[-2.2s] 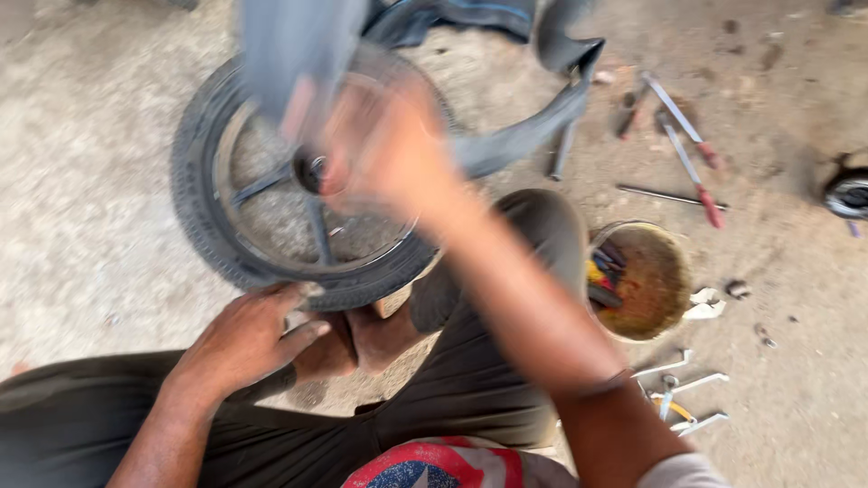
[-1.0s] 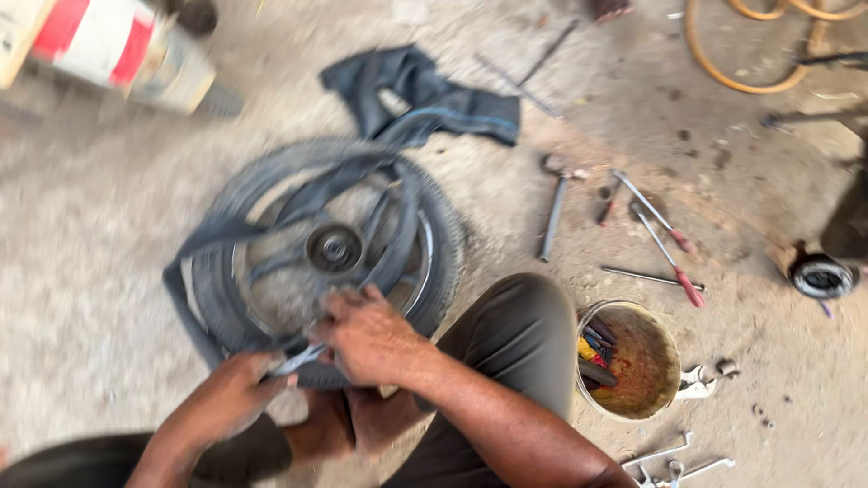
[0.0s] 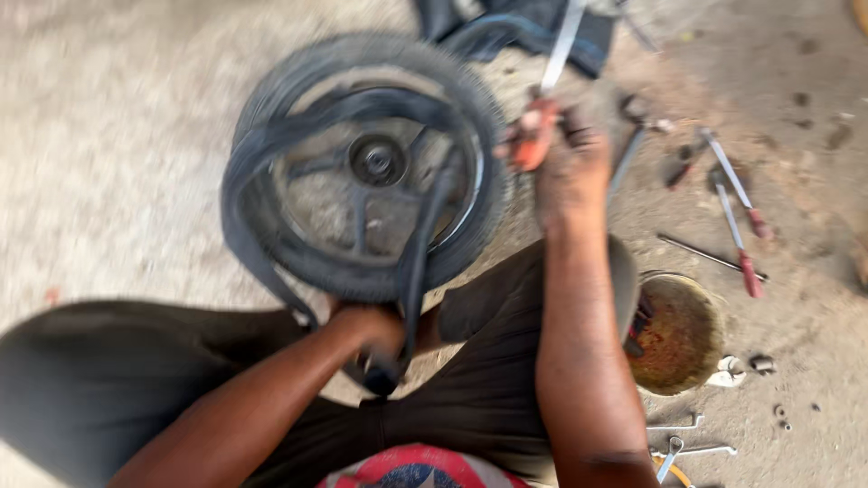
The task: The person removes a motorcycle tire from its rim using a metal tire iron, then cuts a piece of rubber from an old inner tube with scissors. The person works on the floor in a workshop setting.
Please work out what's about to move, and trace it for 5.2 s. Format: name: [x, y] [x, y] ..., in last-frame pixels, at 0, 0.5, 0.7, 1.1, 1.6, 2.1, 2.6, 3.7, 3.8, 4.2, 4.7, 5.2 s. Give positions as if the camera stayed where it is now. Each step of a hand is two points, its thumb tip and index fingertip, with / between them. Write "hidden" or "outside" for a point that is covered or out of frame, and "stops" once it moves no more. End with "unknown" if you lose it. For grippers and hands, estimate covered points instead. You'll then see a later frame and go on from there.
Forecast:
orange-handled scissors: [547, 92] [541, 101] [515, 98] [533, 94] [352, 228] [395, 160] [401, 159] [402, 194] [396, 197] [387, 189] [395, 203] [385, 189]
long black rubber inner tube: [319, 119] [316, 122] [337, 118] [452, 91] [347, 63] [438, 101] [405, 88] [398, 135] [395, 134] [384, 131] [389, 139] [369, 137]
left hand: [407, 348]/[400, 342] [466, 182]/[451, 164] [462, 186]/[452, 169] [417, 11]/[433, 30] [310, 25]/[308, 58] [396, 84]/[393, 77] [380, 86]/[381, 106] [383, 156]/[373, 171] [382, 155]/[367, 172] [380, 141]/[375, 159] [394, 170]/[362, 190] [387, 156]/[368, 167]
right hand: [536, 114]/[534, 102] [531, 109]/[525, 105] [500, 109]/[498, 103] [525, 108]/[518, 101] [372, 252]/[316, 233] [365, 179]/[374, 157] [380, 179]/[381, 165] [385, 206]/[384, 207] [383, 205]/[385, 209] [380, 198]/[380, 211] [382, 211]/[383, 219] [373, 197]/[381, 212]

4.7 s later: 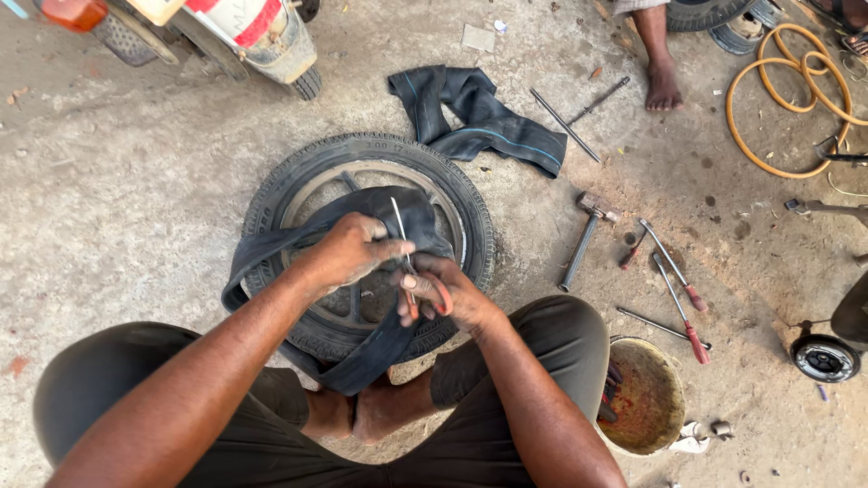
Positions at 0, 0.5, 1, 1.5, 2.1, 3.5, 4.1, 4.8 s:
orange-handled scissors: [411, 271] [403, 260] [412, 264] [398, 259] [506, 303] [417, 266] [406, 265] [424, 263]
long black rubber inner tube: [407, 221] [394, 218] [421, 235] [414, 234] [556, 196] [441, 233] [434, 233] [449, 230]
left hand: [411, 245]/[382, 260] [410, 233]/[391, 242] [410, 248]/[395, 238] [392, 228]/[381, 236] [503, 247]/[489, 228] [412, 240]/[398, 243] [405, 237]/[389, 233] [410, 225]/[408, 248]
right hand: [402, 277]/[397, 285] [395, 266]/[397, 279] [403, 273]/[392, 276] [396, 267]/[385, 277] [471, 288]/[458, 249] [402, 276]/[393, 271] [397, 281]/[386, 271] [411, 284]/[402, 269]

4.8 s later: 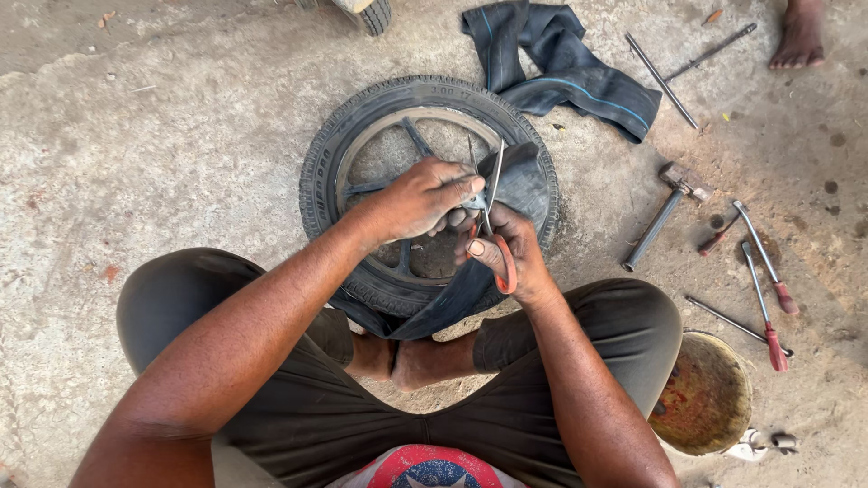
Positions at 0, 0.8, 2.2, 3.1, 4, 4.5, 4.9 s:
orange-handled scissors: [487, 224] [485, 228] [472, 221] [700, 261] [827, 322] [467, 223] [723, 218]
long black rubber inner tube: [518, 190] [509, 185] [498, 186] [492, 221] [576, 143] [419, 181] [647, 163]
left hand: [476, 181]/[470, 205] [473, 189]/[467, 219] [461, 175]/[456, 209] [472, 255]/[441, 254] [694, 283]/[709, 263] [425, 20]/outside [526, 294]/[537, 202]
right hand: [471, 244]/[462, 227] [459, 247]/[462, 233] [449, 238]/[451, 233] [647, 274]/[681, 253] [807, 286]/[825, 291] [452, 218]/[442, 214] [746, 176]/[710, 188]

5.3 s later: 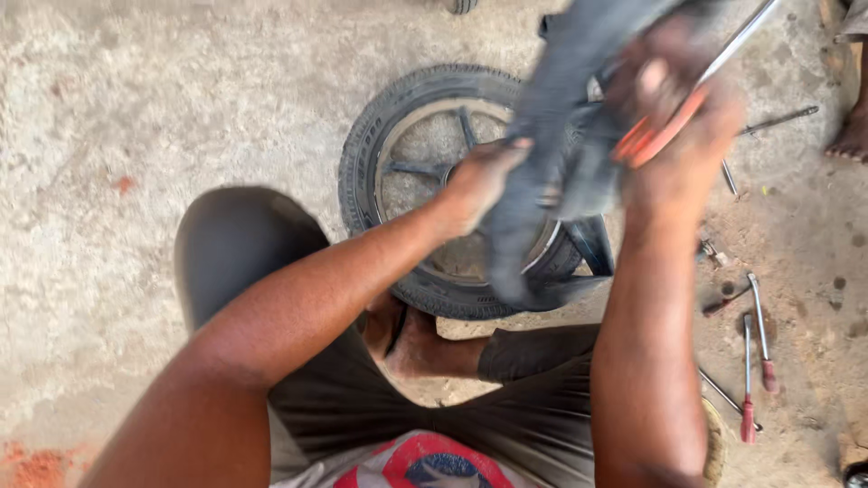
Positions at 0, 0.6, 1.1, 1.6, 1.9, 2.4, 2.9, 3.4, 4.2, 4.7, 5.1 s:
orange-handled scissors: [694, 88] [502, 253] [493, 253] [512, 238] [513, 237] [491, 235] [502, 250] [504, 243] [506, 248] [487, 255] [485, 250]
long black rubber inner tube: [556, 149] [445, 217] [463, 188] [480, 186] [481, 193] [478, 154] [490, 169] [498, 168] [498, 184] [487, 163] [477, 161]
left hand: [523, 144]/[526, 150] [470, 161]/[465, 171] [476, 152]/[481, 142] [494, 167]/[503, 153] [482, 134]/[503, 165] [478, 145]/[502, 107] [482, 176]/[499, 147] [495, 185]/[506, 142] [502, 181]/[510, 156] [490, 169]/[512, 147] [484, 182]/[489, 179]
right hand: [684, 95]/[678, 91] [472, 271]/[485, 255] [473, 267]/[468, 249] [528, 249]/[482, 238] [516, 243]/[493, 244] [474, 257]/[495, 243] [493, 268]/[467, 274] [502, 263]/[462, 273] [511, 260]/[475, 280] [480, 280]/[455, 280] [461, 270]/[455, 273]

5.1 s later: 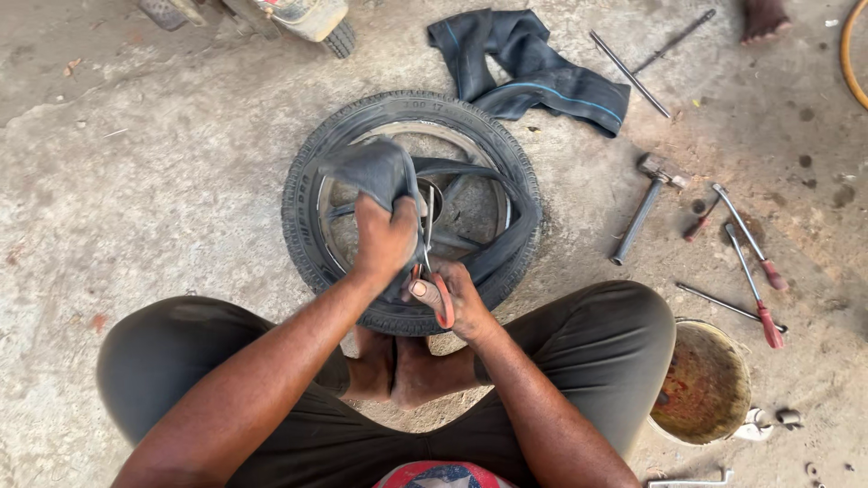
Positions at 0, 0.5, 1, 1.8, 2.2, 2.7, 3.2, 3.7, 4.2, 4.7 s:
long black rubber inner tube: [387, 183] [387, 185] [394, 188] [383, 167] [379, 165] [397, 178] [394, 176] [383, 188] [378, 186] [389, 186]
left hand: [400, 199]/[405, 194] [409, 208]/[412, 215] [413, 212]/[423, 180] [384, 183]/[397, 157] [390, 185]/[397, 173] [405, 195]/[405, 193] [408, 194]/[416, 180] [373, 186]/[402, 123] [392, 193]/[401, 135] [409, 200]/[422, 147]
right hand: [409, 287]/[410, 291] [423, 275]/[418, 292] [427, 275]/[420, 296] [419, 292]/[408, 305] [411, 289]/[414, 300] [416, 297]/[413, 293] [420, 283]/[426, 295] [430, 302]/[427, 298] [420, 302]/[414, 294] [426, 291]/[423, 296]

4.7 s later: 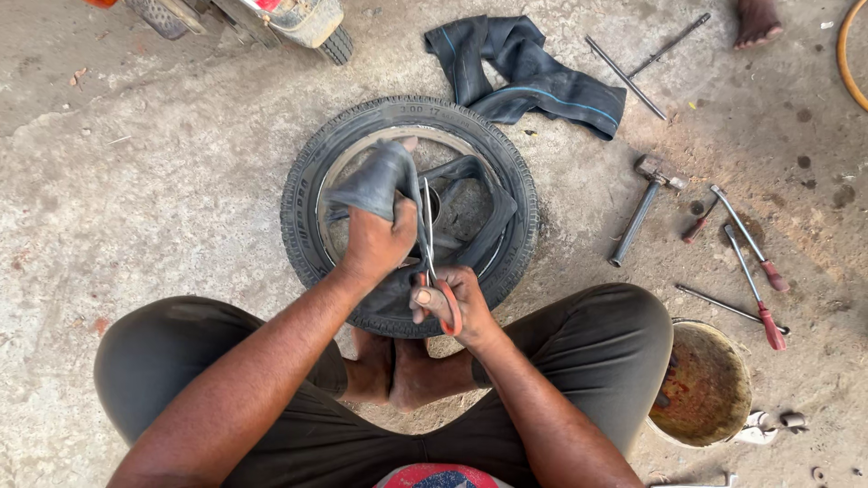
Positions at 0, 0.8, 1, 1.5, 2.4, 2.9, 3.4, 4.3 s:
orange-handled scissors: [430, 266] [447, 256] [424, 268] [409, 275] [420, 268] [421, 264] [412, 270] [405, 271]
long black rubber inner tube: [384, 187] [393, 202] [363, 213] [357, 165] [375, 186] [375, 183] [355, 228] [365, 178]
left hand: [404, 201]/[416, 149] [367, 167]/[400, 152] [335, 170]/[383, 146] [369, 183]/[383, 131] [386, 200]/[398, 159] [397, 202]/[409, 165] [344, 156]/[376, 158] [374, 197]/[384, 142]
right hand: [422, 291]/[419, 296] [431, 294]/[437, 290] [417, 312]/[427, 307] [401, 308]/[401, 312] [406, 300]/[403, 301] [411, 290]/[408, 298] [404, 305]/[408, 306] [398, 293]/[395, 299]

